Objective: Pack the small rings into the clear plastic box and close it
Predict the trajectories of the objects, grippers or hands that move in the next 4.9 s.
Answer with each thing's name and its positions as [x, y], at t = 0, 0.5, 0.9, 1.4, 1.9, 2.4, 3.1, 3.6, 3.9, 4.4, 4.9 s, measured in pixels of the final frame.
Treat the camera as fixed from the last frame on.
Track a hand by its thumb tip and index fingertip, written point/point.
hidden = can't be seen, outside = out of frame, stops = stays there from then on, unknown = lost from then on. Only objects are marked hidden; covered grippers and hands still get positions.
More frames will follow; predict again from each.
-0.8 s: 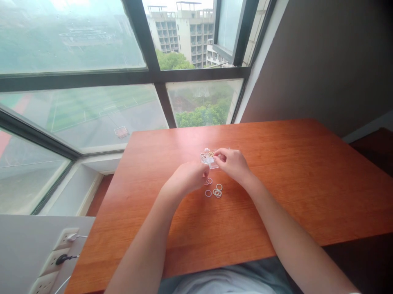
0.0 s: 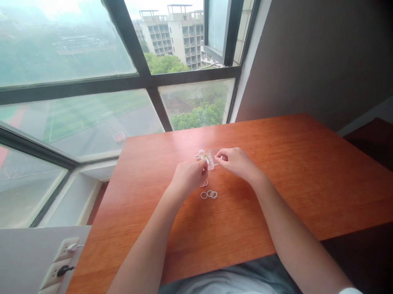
small white ring: [210, 194] [210, 194] [210, 194] [207, 190] [203, 164] hidden hidden hidden hidden hidden hidden
small white ring: [214, 194] [214, 194] [214, 194] [214, 194] [214, 194] [214, 194] [211, 173] hidden hidden hidden hidden
left hand: [204, 171]/[204, 173] [195, 163]/[197, 164] [191, 162]/[193, 164] [191, 162]/[191, 165] [193, 172]/[196, 176] [211, 190]/[212, 192] [206, 183]/[208, 188] [197, 164]/[199, 165] [195, 165]/[197, 166] [195, 180]/[198, 182] [199, 182]/[200, 186]
right hand: [219, 159]/[218, 162] [220, 181]/[218, 185] [216, 190]/[216, 193] [211, 186]/[214, 191] [208, 163]/[207, 162] [211, 158]/[211, 158] [213, 157]/[212, 157] [215, 158]/[213, 157] [216, 162]/[215, 163] [218, 179]/[215, 184] [215, 186]/[215, 188]

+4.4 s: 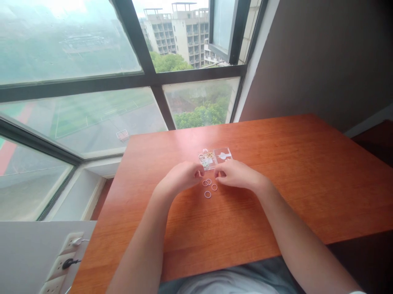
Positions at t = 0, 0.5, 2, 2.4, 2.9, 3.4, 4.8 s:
small pale pink ring: [214, 187] [215, 185] [216, 157] hidden hidden hidden hidden
small pink ring: [205, 183] [205, 183] [201, 158] [209, 155] hidden hidden hidden
small pink ring: [208, 181] [208, 181] [208, 181] [208, 181] [208, 181] [208, 182] [212, 161]
left hand: [198, 178]/[201, 181] [202, 180]/[203, 185] [201, 161]/[202, 162] [208, 157]/[208, 157] [199, 163]/[200, 165] [192, 179]/[193, 185] [202, 189]/[202, 193]
right hand: [222, 178]/[218, 183] [218, 185]/[218, 187] [219, 157]/[218, 157] [219, 171]/[218, 174] [215, 176]/[213, 178] [211, 179]/[212, 181] [221, 153]/[220, 154]

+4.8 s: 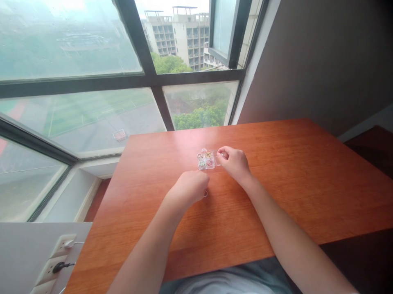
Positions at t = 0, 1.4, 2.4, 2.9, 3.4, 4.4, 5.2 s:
small pink ring: [205, 193] [206, 164] hidden hidden hidden hidden hidden
left hand: [200, 190]/[201, 194] [204, 173]/[204, 175] [204, 157]/[203, 155] [206, 170]/[200, 151] [207, 171]/[201, 152] [208, 176]/[203, 156] [208, 177]/[203, 157]
right hand: [220, 155]/[218, 155] [221, 155]/[220, 155] [227, 154]/[225, 155] [228, 157]/[230, 159] [226, 156]/[224, 148] [209, 173]/[205, 157] [208, 174]/[203, 162]

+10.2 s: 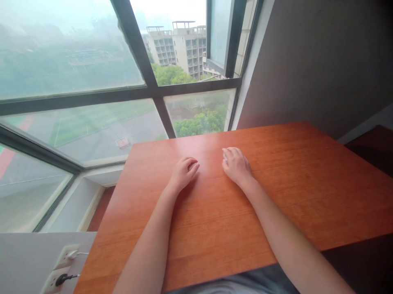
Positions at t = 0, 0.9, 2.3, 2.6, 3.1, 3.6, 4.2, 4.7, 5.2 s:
clear plastic box with hinged lid: [231, 161] [243, 162] stops
left hand: [199, 165]/[199, 164] [204, 177]/[211, 165] [207, 178]/[214, 169] stops
right hand: [224, 160]/[219, 149] [204, 175]/[199, 175] [207, 174]/[205, 179] stops

